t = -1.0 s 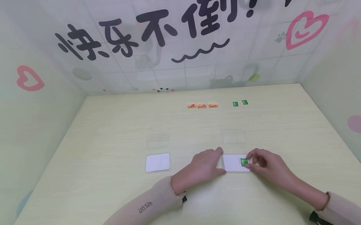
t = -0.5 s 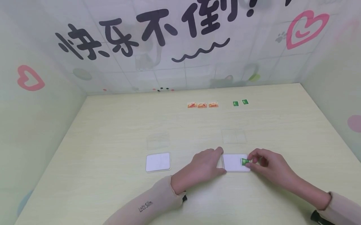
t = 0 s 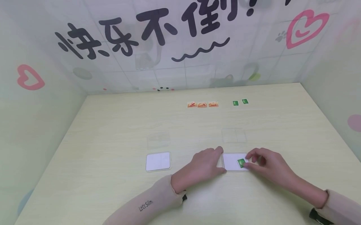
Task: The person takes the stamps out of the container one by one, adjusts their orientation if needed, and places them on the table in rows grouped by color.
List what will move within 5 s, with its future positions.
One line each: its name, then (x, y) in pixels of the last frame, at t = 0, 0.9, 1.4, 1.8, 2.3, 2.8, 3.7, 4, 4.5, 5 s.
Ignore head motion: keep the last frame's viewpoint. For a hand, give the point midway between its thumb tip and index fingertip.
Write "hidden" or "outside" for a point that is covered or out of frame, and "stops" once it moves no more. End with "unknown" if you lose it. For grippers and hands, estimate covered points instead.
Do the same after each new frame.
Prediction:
green stamp with white border: (241, 162) (242, 162) (241, 161) (242, 159) (243, 155) (244, 151) (246, 140) (246, 137) (245, 131) (243, 125)
right hand: (240, 163) (240, 164) (240, 162) (239, 158) (240, 155) (241, 149) (242, 138) (242, 136) (241, 129) (238, 123)

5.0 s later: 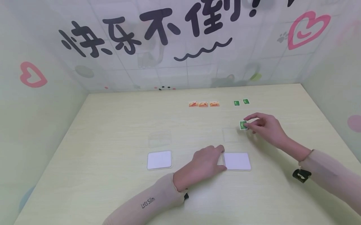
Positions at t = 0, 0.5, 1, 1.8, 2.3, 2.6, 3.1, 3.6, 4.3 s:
green stamp with white border: (244, 125) (242, 119) (241, 116) (238, 110) (236, 107) (235, 105) (233, 104) stops
right hand: (239, 123) (238, 117) (236, 114) (234, 108) (231, 106) (230, 104) (228, 103) (227, 101) (225, 101)

